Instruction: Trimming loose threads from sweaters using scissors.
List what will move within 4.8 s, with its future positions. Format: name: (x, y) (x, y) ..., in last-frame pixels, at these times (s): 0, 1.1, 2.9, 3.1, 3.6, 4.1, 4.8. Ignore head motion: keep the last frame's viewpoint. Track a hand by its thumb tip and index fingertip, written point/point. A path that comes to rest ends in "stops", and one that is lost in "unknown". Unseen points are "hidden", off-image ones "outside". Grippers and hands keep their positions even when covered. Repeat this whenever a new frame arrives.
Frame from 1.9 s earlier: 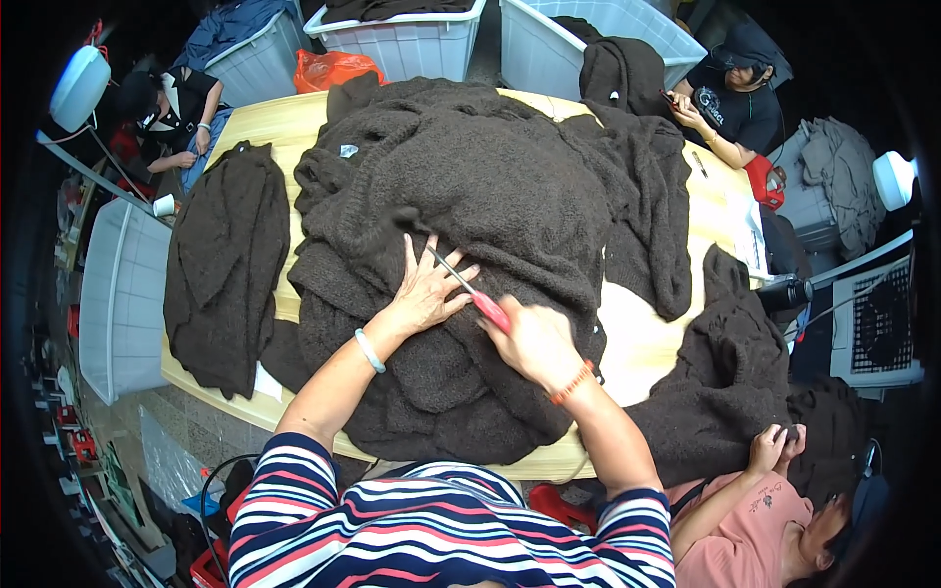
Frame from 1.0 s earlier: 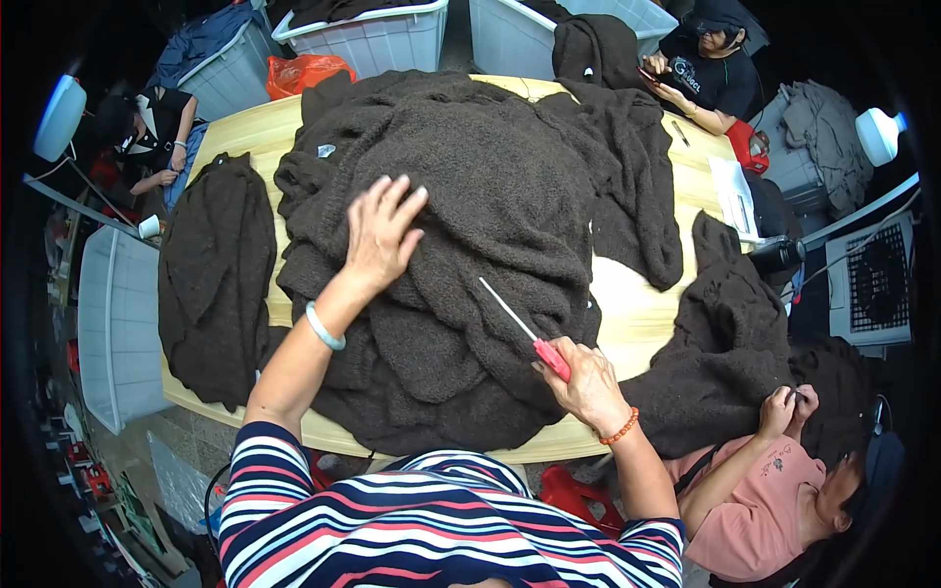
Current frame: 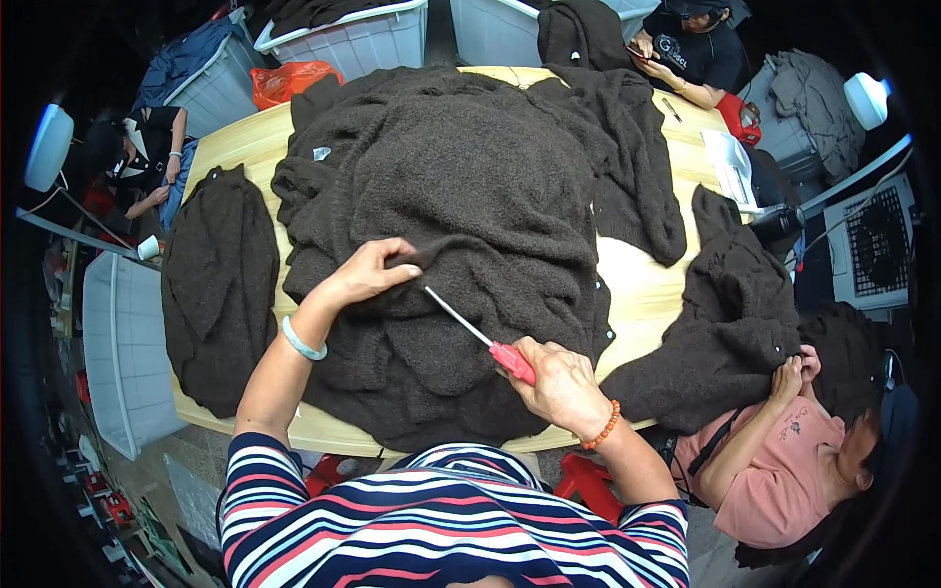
red-handled tool with long metal tip: (494, 347) (518, 364) hidden hidden (654, 330) (610, 295) (528, 353)
dark brown buttoned sweater: (459, 213) (466, 216) (652, 231) (719, 241) (714, 298) stops
dark brown buttoned sweater: hidden hidden (435, 161) (435, 161) (461, 139) (447, 258) (462, 260)
left hand: (418, 271)/(414, 257) (424, 332)/(428, 290) (735, 424)/(745, 405) (754, 390)/(756, 375) (408, 155)/(405, 134) (328, 397)/(334, 384) (454, 236)/(451, 237)
right hand: (509, 373)/(520, 360) (526, 389)/(539, 379) (698, 368)/(703, 354) (741, 348)/(747, 345) (645, 350)/(658, 326) (609, 322)/(614, 293) (538, 380)/(537, 348)

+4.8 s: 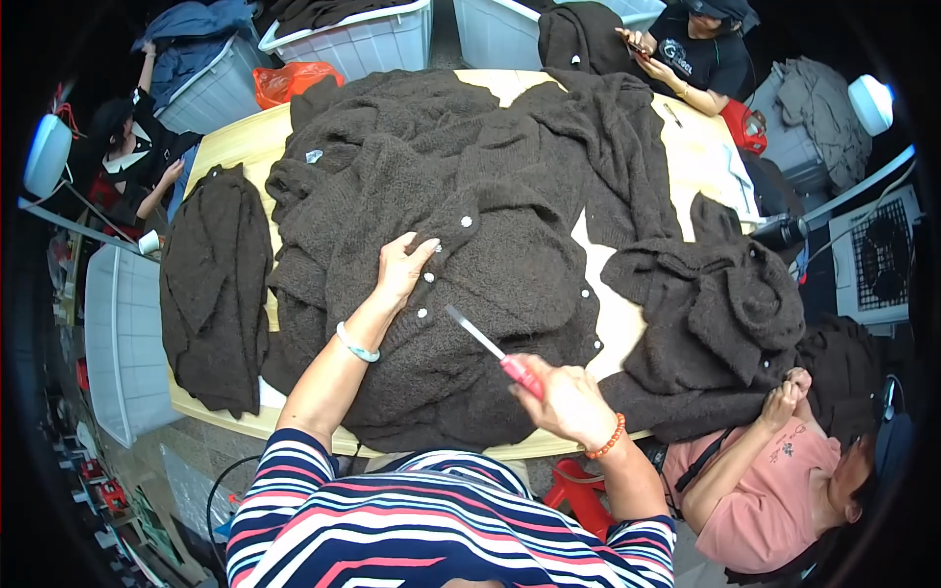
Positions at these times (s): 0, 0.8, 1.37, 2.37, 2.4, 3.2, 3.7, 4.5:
red-handled tool with long metal tip: (506, 360) (479, 358) (531, 317) (492, 392) (497, 385) (508, 369) (516, 350) (495, 389)
dark brown buttoned sweater: (441, 265) (439, 265) (457, 254) (428, 272) (424, 273) (430, 277) (418, 280) (394, 289)
left hand: (439, 241)/(437, 242) (430, 250)/(432, 251) (467, 232)/(464, 228) (441, 280)/(440, 275) (440, 282)/(440, 277) (459, 272)/(454, 270) (484, 247)/(473, 248) (435, 309)/(416, 292)
right hand: (516, 388)/(516, 356) (497, 381)/(498, 356) (540, 343)/(549, 327) (509, 416)/(518, 399) (511, 413)/(521, 396) (515, 404)/(528, 396) (528, 373)/(543, 367) (505, 413)/(514, 402)

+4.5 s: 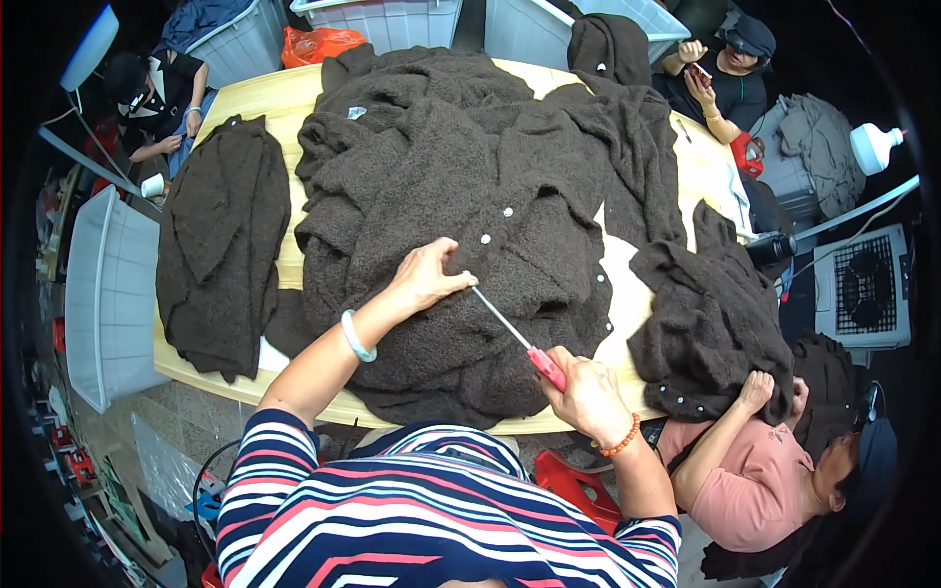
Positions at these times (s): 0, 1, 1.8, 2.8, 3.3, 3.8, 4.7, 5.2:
red-handled tool with long metal tip: (532, 351) (509, 384) (436, 350) (492, 259) (566, 262) (575, 318) (563, 354) (562, 339)
dark brown buttoned sweater: (448, 243) (428, 247) (466, 224) (450, 246) (483, 226) (476, 244) (473, 238) (481, 232)
left hand: (468, 274)/(448, 257) (338, 192)/(353, 176) (371, 305)/(380, 288) (227, 322)/(321, 176) (401, 105)/(408, 109) (516, 311)/(526, 271) (501, 297)/(516, 273) (471, 224)/(481, 182)
right hand: (541, 375)/(550, 365) (524, 399)/(526, 386) (436, 377)/(448, 346) (476, 309)/(491, 276) (541, 302)/(552, 286) (570, 341)/(581, 334) (562, 376)/(580, 376) (561, 362)/(573, 356)

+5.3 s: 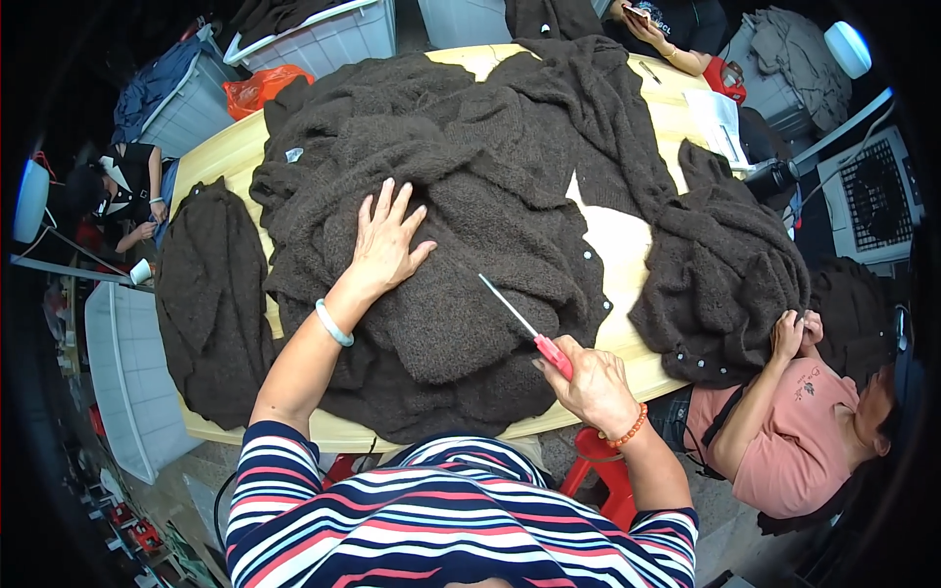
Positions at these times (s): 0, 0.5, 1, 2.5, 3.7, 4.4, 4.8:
red-handled tool with long metal tip: (538, 338) (532, 339) (531, 350) (538, 344) (515, 334) (536, 357) (530, 349)
left hand: (428, 243)/(422, 203) (457, 279)/(455, 245) (474, 314)/(480, 284) (423, 228)/(424, 178) (424, 253)/(420, 246) (456, 291)/(454, 282) (453, 289)/(450, 290)
right hand: (542, 364)/(557, 355) (539, 363)/(551, 352) (543, 377)/(561, 370) (545, 367)/(560, 358) (522, 358)/(540, 354) (543, 382)/(559, 374) (531, 384)/(548, 375)

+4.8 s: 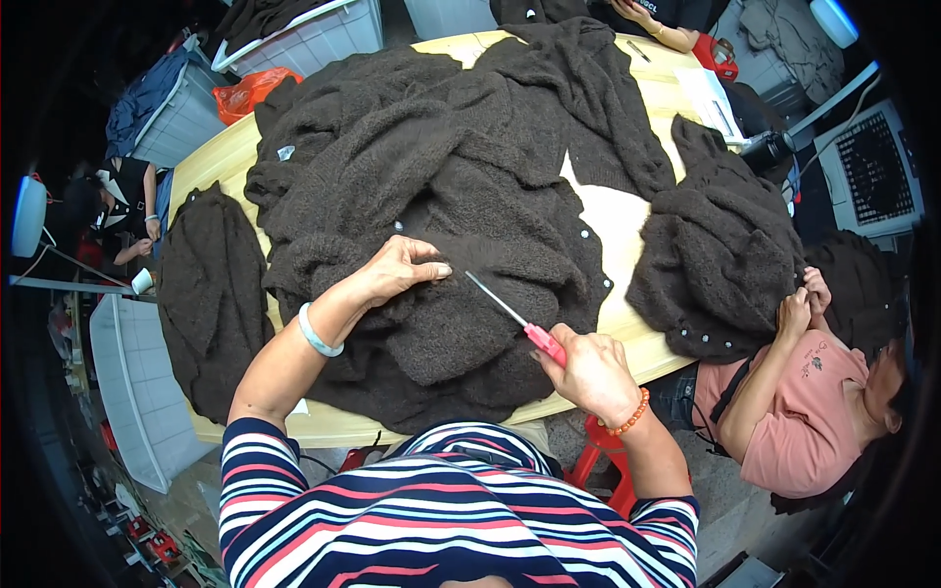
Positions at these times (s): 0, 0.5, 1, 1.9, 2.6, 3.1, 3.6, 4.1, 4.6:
red-handled tool with long metal tip: (529, 328) (517, 348) (479, 359) (513, 305) (483, 326) (500, 314) (493, 313) (499, 351) (503, 320)
dark brown buttoned sweater: (434, 235) (427, 241) (411, 239) (419, 235) (418, 241) (418, 240) stops
left hand: (449, 273)/(446, 274) (437, 269)/(437, 267) (382, 282)/(375, 273) (404, 195)/(398, 203) (371, 209)/(388, 212) (407, 242)/(404, 233) (398, 233)/(400, 231) (411, 273)/(410, 250) (408, 222)/(403, 218)
right hand: (532, 363)/(549, 354) (532, 372)/(551, 364) (495, 383)/(514, 372) (518, 332)/(533, 325) (499, 351)/(515, 339) (512, 339)/(529, 330) (507, 337)/(526, 330) (514, 372)/(529, 361) (514, 343)/(531, 336)

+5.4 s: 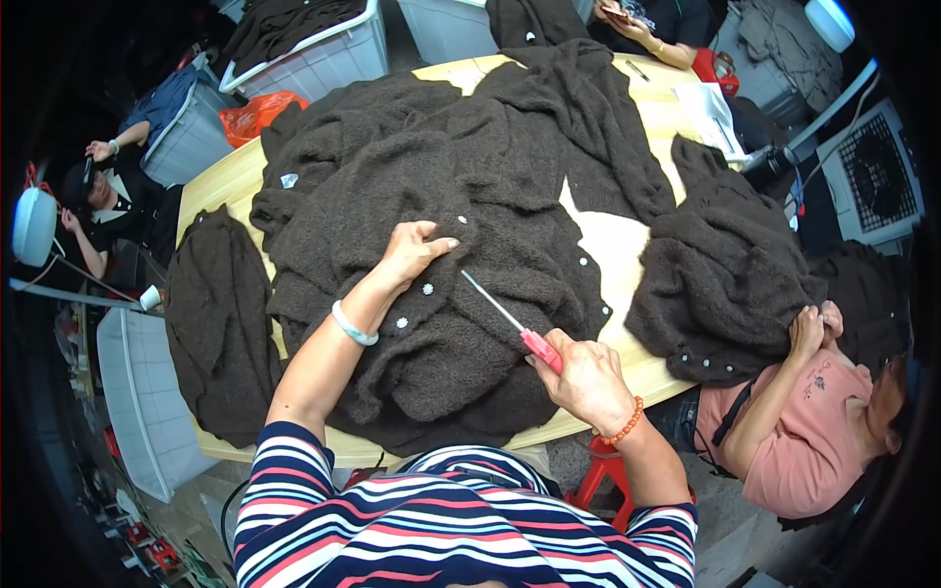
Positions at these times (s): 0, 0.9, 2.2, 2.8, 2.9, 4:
red-handled tool with long metal tip: (526, 334) (536, 319) (474, 432) hidden hidden (632, 278)
dark brown buttoned sweater: (434, 257) (434, 274) (376, 306) (606, 212) (634, 203) (666, 285)
dark brown buttoned sweater: hidden hidden hidden (355, 316) (355, 316) (436, 279)
left hand: (455, 245)/(450, 242) (460, 257)/(445, 232) (395, 370)/(393, 348) (764, 427)/(776, 399) (778, 409)/(786, 383) (333, 362)/(333, 343)
right hand: (536, 359)/(550, 353) (549, 342)/(561, 336) (494, 448)/(499, 431) (755, 312)/(754, 299) (747, 304)/(748, 293) (635, 301)/(639, 275)

